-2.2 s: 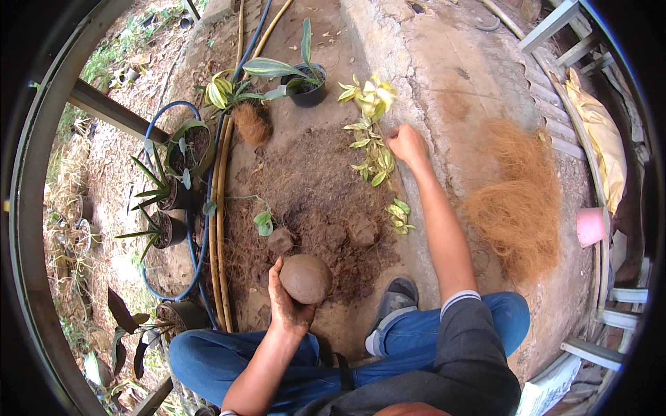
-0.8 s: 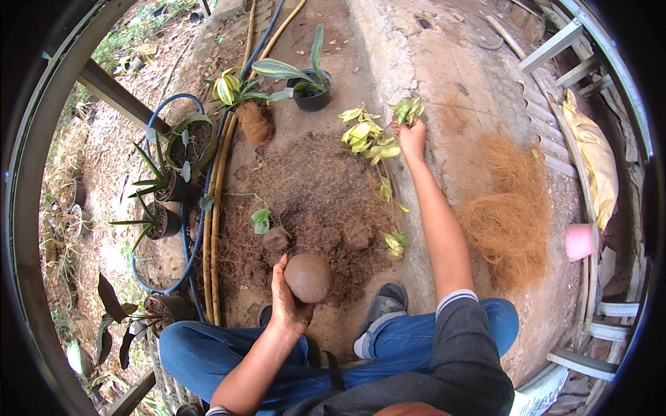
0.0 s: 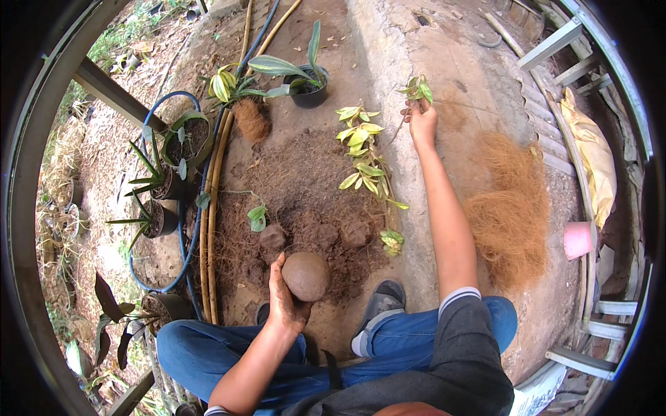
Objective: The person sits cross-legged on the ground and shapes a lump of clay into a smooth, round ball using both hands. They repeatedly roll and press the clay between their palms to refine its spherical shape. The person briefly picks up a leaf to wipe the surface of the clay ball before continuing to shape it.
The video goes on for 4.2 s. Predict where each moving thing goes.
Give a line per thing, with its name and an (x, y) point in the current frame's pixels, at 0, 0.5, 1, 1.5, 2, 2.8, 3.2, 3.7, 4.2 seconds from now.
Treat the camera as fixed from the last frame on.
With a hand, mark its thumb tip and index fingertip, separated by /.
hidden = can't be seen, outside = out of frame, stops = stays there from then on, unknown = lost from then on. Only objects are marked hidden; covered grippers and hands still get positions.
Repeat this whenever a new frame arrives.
round brown clay ball: (307, 275) (308, 275) (312, 271) (310, 259) (309, 263) (306, 258) (305, 267) (310, 269) (311, 268)
woody cutting with green leaf tuft: (417, 90) (423, 85) (447, 39) (396, 6) (458, 64) (471, 87) (418, 82) (326, 89) (326, 89)
right hand: (413, 100)/(409, 98) (413, 94)/(416, 89) (430, 76)/(441, 59) (414, 124)/(413, 63) (402, 187)/(395, 120) (382, 163)/(370, 149) (404, 136)/(408, 125) (388, 168)/(387, 167) (392, 147)/(394, 145)

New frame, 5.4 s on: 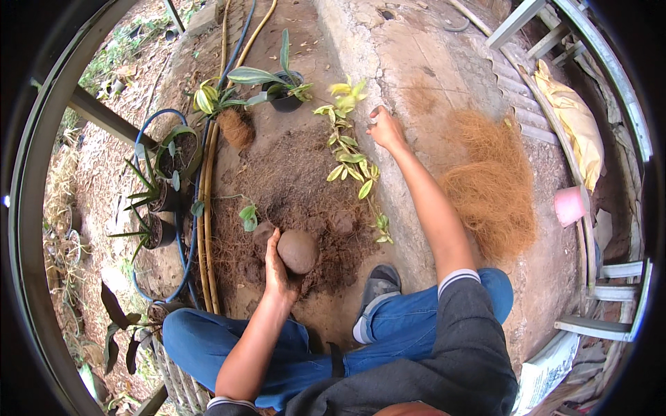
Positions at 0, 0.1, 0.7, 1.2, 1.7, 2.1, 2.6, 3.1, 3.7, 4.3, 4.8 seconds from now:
round brown clay ball: (298, 251) (300, 250) (302, 250) (304, 251) (309, 250) (311, 250) (310, 253) (311, 254) (311, 254) (311, 253) (311, 246)
cutting with broad yellow leaves: (349, 98) (353, 104) (335, 118) (355, 127) stops
long-stemmed cutting with small leaf tuft: (382, 228) (382, 228) (382, 228) (382, 228) (447, 137) (438, 152) (437, 164) (439, 163) (422, 183) (400, 207) (400, 207)
thin cutting with small pale leaves: (336, 113) (336, 113) (336, 113) (336, 113) (336, 113) (336, 113) (336, 113) (336, 113) (336, 113) (341, 108) (392, 68)
right hand: (374, 128)/(372, 120) (368, 132)/(364, 126) (351, 127)/(346, 131) (367, 184)/(373, 183) (399, 109)/(398, 113) (394, 113)/(394, 112) (366, 159)/(368, 158) (363, 140)/(363, 139) (368, 146)/(367, 148) (370, 123)/(374, 121) (380, 103)/(379, 94)

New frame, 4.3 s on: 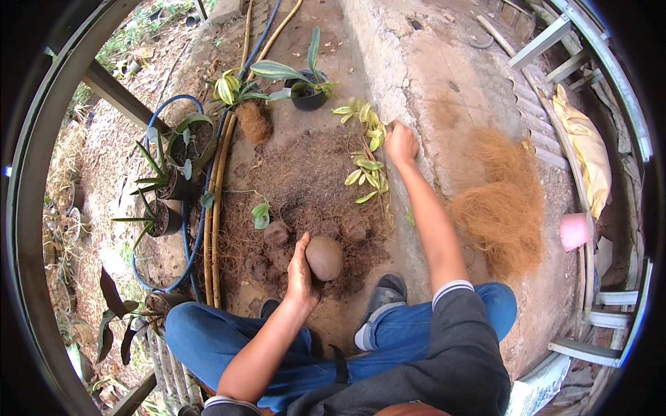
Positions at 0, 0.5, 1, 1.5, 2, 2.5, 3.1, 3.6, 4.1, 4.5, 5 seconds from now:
round brown clay ball: (325, 257) (326, 250) (323, 248) (325, 255) (321, 258) (329, 253) (335, 243) (326, 240) (331, 248) stops
cutting with broad yellow leaves: (375, 133) (375, 133) (375, 133) (375, 133) (376, 131) (396, 84) (412, 94) (446, 146) (408, 214) (389, 259) (383, 260)
thin cutting with small pale leaves: (365, 113) (424, 80) (385, 94) (377, 102) (356, 117) stops
left hand: (302, 235)/(321, 237) (303, 228)/(321, 229) (301, 225)/(318, 224) (303, 233)/(320, 233) (300, 234)/(318, 237) (308, 230)/(324, 231) (309, 221)/(324, 220) (300, 218)/(326, 213) (304, 218)/(338, 213) (306, 222)/(335, 215) (310, 223)/(341, 217)
right hand: (392, 131)/(396, 129) (407, 113)/(406, 104) (406, 125)/(409, 107) (391, 139)/(390, 133) (389, 152)/(388, 144) (396, 119)/(395, 112) (423, 117)/(424, 110) (426, 152)/(422, 142) (354, 229)/(350, 210) (353, 240)/(350, 221) (354, 242)/(349, 227)

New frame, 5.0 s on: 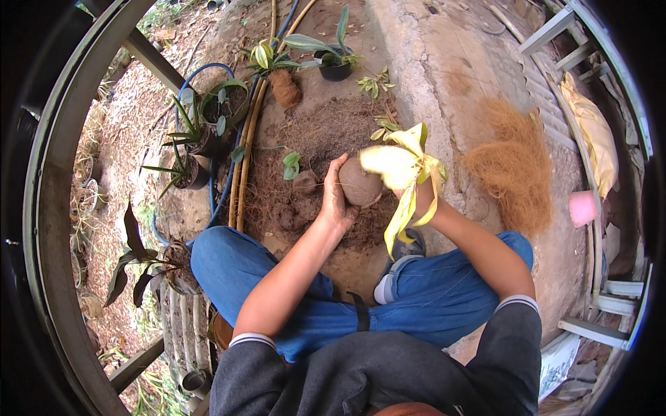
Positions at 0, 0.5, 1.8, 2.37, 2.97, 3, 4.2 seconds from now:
round brown clay ball: (360, 182) (361, 185) (350, 174) (325, 167) (356, 168) (359, 168) (360, 188)
cutting with broad yellow leaves: (408, 168) (410, 173) (385, 170) (345, 154) (391, 119) (407, 98) (413, 155)
left hand: (341, 156)/(366, 156) (341, 159)/(362, 163) (320, 146)/(346, 144) (298, 145)/(322, 138) (339, 139)/(356, 139) (342, 142)/(355, 140) (352, 157)/(363, 156)
right hand: (379, 174)/(375, 159) (383, 176)/(379, 165) (361, 169)/(369, 143) (385, 162)/(380, 157) (373, 144)/(369, 134) (374, 141)/(369, 134) (370, 168)/(367, 160)

